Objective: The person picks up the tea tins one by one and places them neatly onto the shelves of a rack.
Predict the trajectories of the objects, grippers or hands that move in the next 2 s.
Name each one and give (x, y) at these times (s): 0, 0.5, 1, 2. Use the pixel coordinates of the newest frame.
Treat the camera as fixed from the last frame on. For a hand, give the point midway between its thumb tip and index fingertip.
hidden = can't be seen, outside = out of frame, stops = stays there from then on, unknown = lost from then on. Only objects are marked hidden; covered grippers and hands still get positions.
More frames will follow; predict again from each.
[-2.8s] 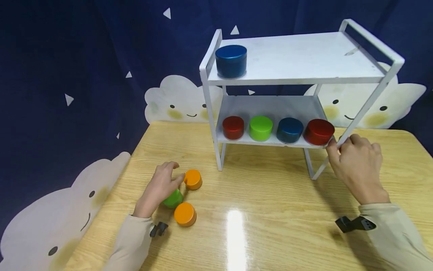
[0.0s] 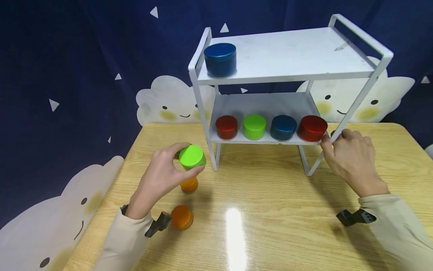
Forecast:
lime green round tea tin: (192, 158) (211, 147) (233, 125) (272, 43)
left hand: (199, 158) (218, 148) (241, 125) (278, 48)

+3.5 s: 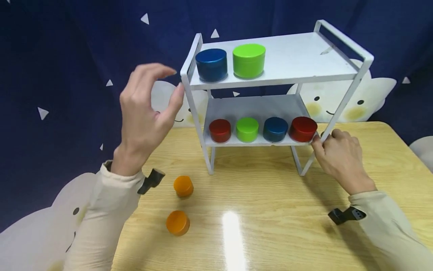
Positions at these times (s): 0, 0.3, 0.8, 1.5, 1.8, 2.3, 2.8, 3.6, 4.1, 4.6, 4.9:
orange round tea tin: (178, 223) (178, 223) (178, 223) (183, 216) (183, 208) (182, 198) (185, 194) (196, 189) (201, 188) (216, 181) (231, 165)

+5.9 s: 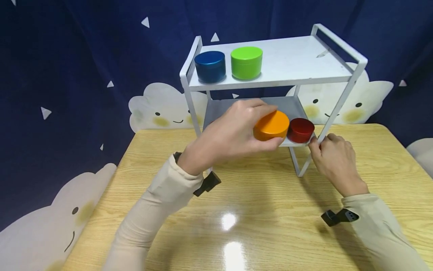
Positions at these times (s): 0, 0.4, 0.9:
orange round tea tin: (272, 126) (277, 105) (306, 64)
left hand: (280, 126) (286, 108) (309, 74)

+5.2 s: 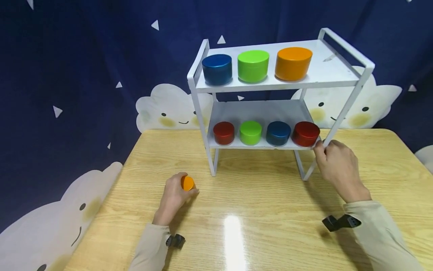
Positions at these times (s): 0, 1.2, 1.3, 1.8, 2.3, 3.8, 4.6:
orange round tea tin: (188, 184) (186, 175) (186, 173) (192, 163) (198, 155) (303, 108) (359, 57)
left hand: (194, 182) (193, 171) (194, 170) (200, 160) (208, 153) (312, 111) (368, 56)

